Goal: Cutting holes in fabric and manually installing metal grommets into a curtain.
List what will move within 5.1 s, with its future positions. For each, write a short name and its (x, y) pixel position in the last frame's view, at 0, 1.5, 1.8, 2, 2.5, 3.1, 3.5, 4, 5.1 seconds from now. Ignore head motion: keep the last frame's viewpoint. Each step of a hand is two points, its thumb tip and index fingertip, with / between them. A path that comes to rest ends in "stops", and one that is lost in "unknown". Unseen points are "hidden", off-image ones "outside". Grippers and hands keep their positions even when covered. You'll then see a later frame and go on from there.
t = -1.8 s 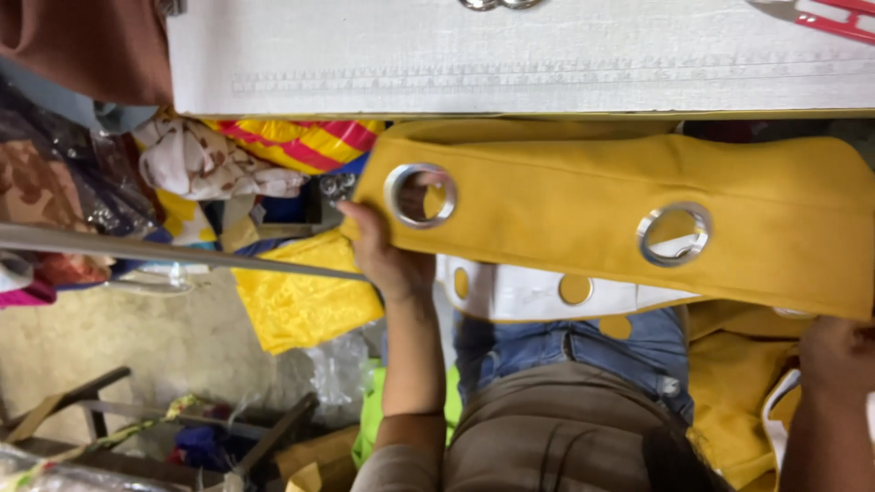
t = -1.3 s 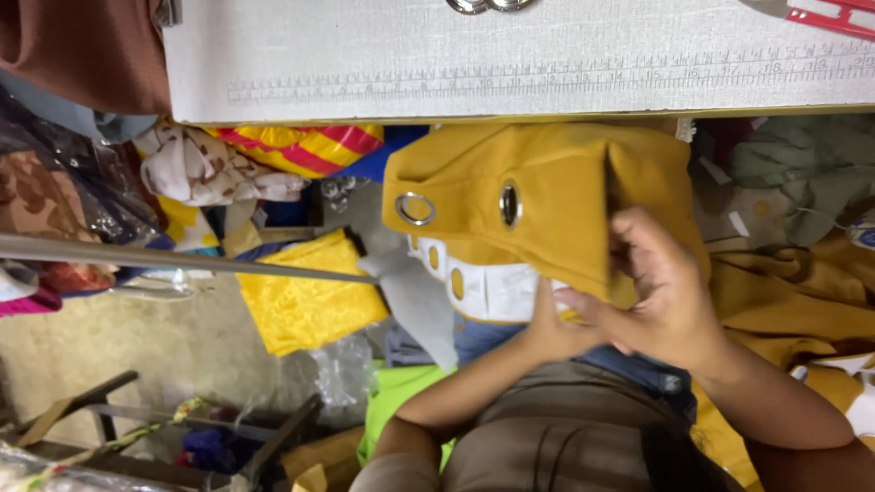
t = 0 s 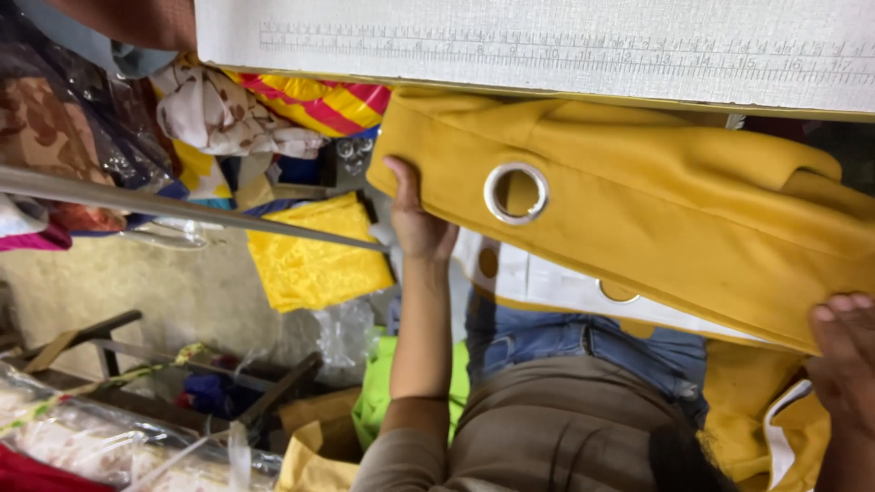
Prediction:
red-handled thread snips: hidden hidden hidden (748, 205) (728, 200) (669, 187) (656, 184) (764, 208) (837, 200)
left hand: (390, 162)/(423, 126) (599, 158)/(586, 158) (658, 205)/(646, 182) (647, 182)/(646, 180) (646, 170)/(642, 174) (632, 164)/(626, 166) (620, 163)/(626, 168) (585, 167)/(594, 168) (622, 220)/(642, 209)

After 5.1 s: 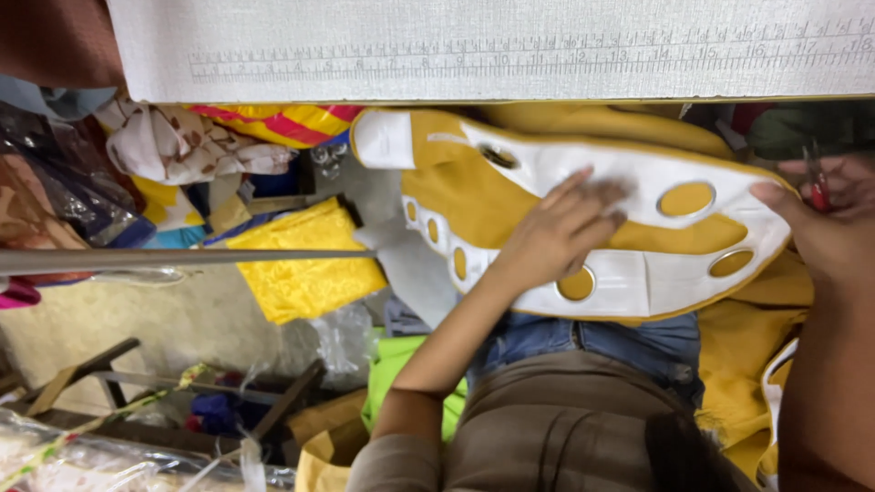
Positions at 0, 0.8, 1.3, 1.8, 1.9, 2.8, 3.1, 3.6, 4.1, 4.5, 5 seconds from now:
red-handled thread snips: (816, 184) (840, 174) (654, 225) (798, 205) (797, 202) (749, 210) (800, 203) (713, 250) (693, 241) (663, 227) (653, 233)
left hand: (598, 225)/(618, 212) (624, 182)/(637, 177) (613, 183)/(624, 196) (602, 180)/(604, 188) (591, 196)/(583, 221) (475, 202)/(485, 189) (551, 222)/(560, 219) (598, 245)/(603, 225) (460, 155)/(503, 130) (464, 146)/(488, 139) (446, 138)/(488, 141)
right hand: (753, 183)/(785, 166) (786, 169)/(837, 148) (646, 228)/(677, 216) (709, 206)/(794, 182) (741, 197)/(796, 192) (677, 210)/(717, 171) (755, 194)/(773, 201) (665, 221)/(678, 225) (668, 225)/(664, 219) (636, 209)/(637, 213) (637, 213)/(635, 217)

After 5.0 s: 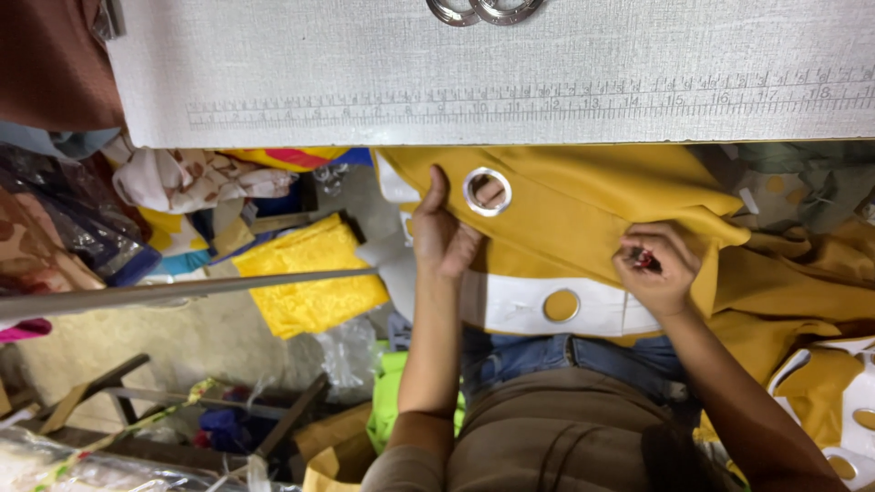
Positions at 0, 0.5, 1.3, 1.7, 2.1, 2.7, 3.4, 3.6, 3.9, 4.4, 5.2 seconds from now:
mustard yellow grommet curtain: (574, 230) (572, 232) (565, 229) (567, 232) (575, 234) (569, 244) (567, 244) (567, 246) (566, 245) (561, 245) (565, 231)
red-handled thread snips: (640, 257) (639, 260) (650, 259) (713, 285) (780, 290) (592, 188) (588, 189) (588, 192) (585, 188) (572, 214) (673, 252)
left hand: (436, 166)/(476, 168) (415, 160)/(456, 144) (385, 168)/(417, 140) (457, 202)/(476, 184) (495, 217)/(474, 217) (495, 189)/(490, 183) (497, 199)/(490, 188) (504, 204)/(496, 191) (507, 204)/(492, 188) (509, 190)/(494, 189) (429, 142)/(468, 124)
right hand: (624, 237)/(622, 241) (624, 234)/(618, 242) (635, 229)/(629, 242) (666, 275)/(700, 285) (695, 258)/(774, 274) (533, 192)/(587, 203) (532, 198)/(578, 209) (531, 200)/(579, 208) (527, 201)/(577, 207) (526, 204)/(569, 220) (617, 251)/(660, 264)

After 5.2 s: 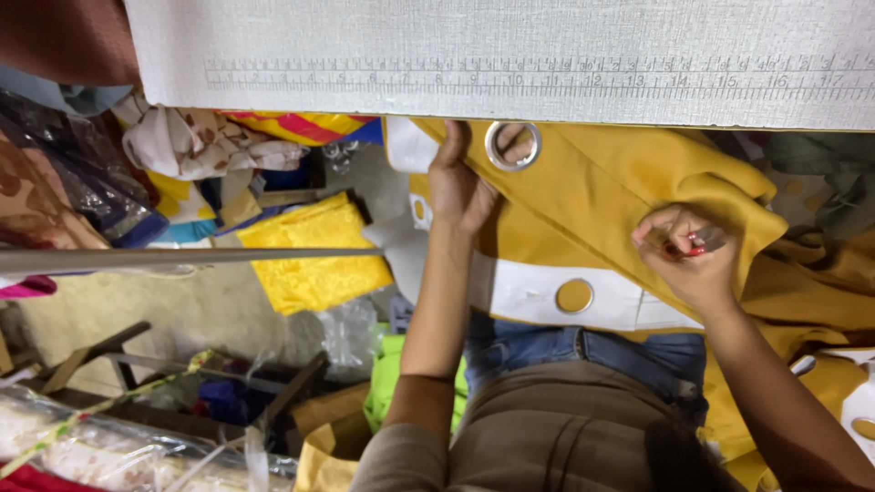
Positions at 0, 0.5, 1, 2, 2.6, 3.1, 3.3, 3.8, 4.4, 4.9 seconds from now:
mustard yellow grommet curtain: (588, 219) (586, 223) (596, 220) (607, 223) (600, 219) stops
red-handled thread snips: (699, 246) (675, 269) (656, 287) (702, 345) (681, 289) (676, 281) (663, 267) (666, 258) (715, 277) (731, 283)
left hand: (453, 119)/(495, 102) (508, 104)/(528, 96) (475, 99)/(488, 97) (599, 252)/(594, 218) (632, 258)/(609, 232) (638, 258)/(630, 249) (636, 250)/(625, 248) (638, 248)/(625, 237) (665, 270)/(643, 247) (673, 276)/(661, 254)
right hand: (640, 243)/(685, 257) (611, 272)/(646, 271) (618, 270)/(661, 290) (647, 317)/(692, 352) (658, 281)/(667, 268) (660, 270)/(657, 253) (662, 262)/(659, 249) (662, 260)/(658, 270) (676, 260)/(678, 288) (691, 263)/(701, 304)

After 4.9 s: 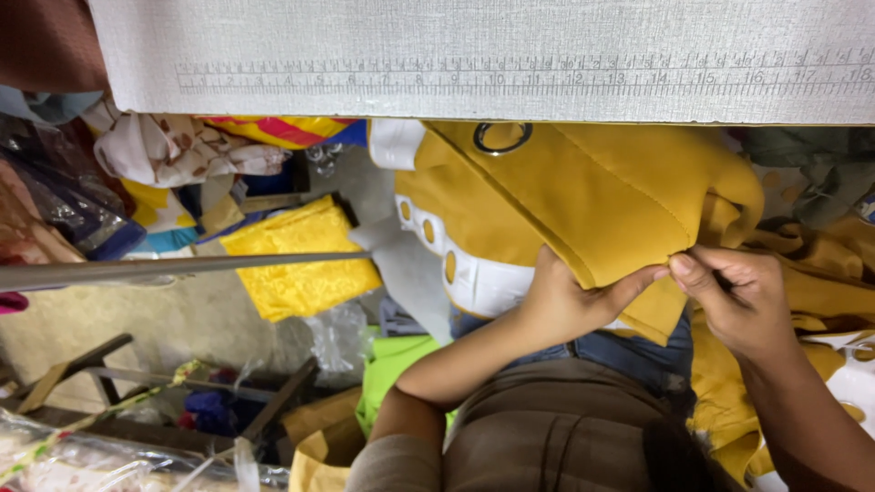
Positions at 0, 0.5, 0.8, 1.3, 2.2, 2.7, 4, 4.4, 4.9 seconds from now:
red-handled thread snips: (714, 276) (699, 261) (735, 268) (732, 267) (694, 265) (687, 271) (686, 266) (698, 273) (718, 271)
left hand: (657, 271)/(644, 250) (661, 264)/(652, 246) (667, 268)/(654, 253) (659, 267)/(650, 252) (624, 275)/(623, 253) (651, 282)/(622, 285) (636, 265)/(649, 247) (642, 258)/(661, 244) (634, 245)/(649, 224)
right hand: (674, 258)/(685, 298) (699, 258)/(683, 283) (688, 258)/(707, 291) (672, 260)/(688, 269) (647, 275)/(742, 282) (649, 280)/(739, 297) (654, 270)/(720, 272) (653, 272)/(705, 266) (667, 269)/(714, 254)

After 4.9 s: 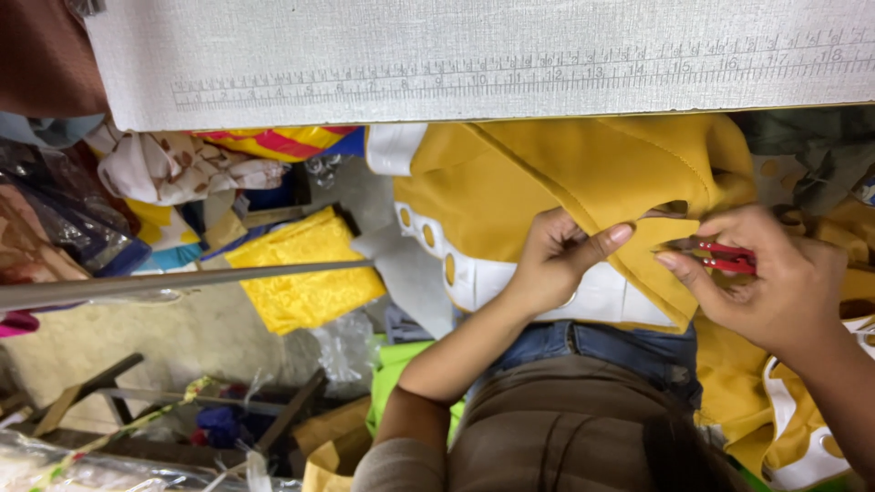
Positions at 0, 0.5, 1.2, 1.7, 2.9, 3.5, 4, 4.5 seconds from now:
mustard yellow grommet curtain: (581, 212) (585, 211) (588, 210) (589, 209) (621, 206) (617, 205) stops
red-handled thread snips: (714, 254) (728, 267) (718, 277) (726, 284) (732, 265) (728, 257) (718, 249) (720, 247)
left hand: (627, 233)/(641, 211) (641, 240)/(654, 222) (654, 242)/(668, 220) (652, 243)/(666, 239) (715, 243)/(738, 213) (718, 245)/(735, 214) (708, 244)/(724, 210) (707, 247)/(727, 201)
right hand: (663, 256)/(708, 238) (675, 253)/(743, 259) (694, 272)/(748, 267) (695, 263)/(753, 268) (733, 259)/(786, 282) (735, 256)/(778, 284) (757, 259)/(758, 277) (793, 255)/(749, 275)

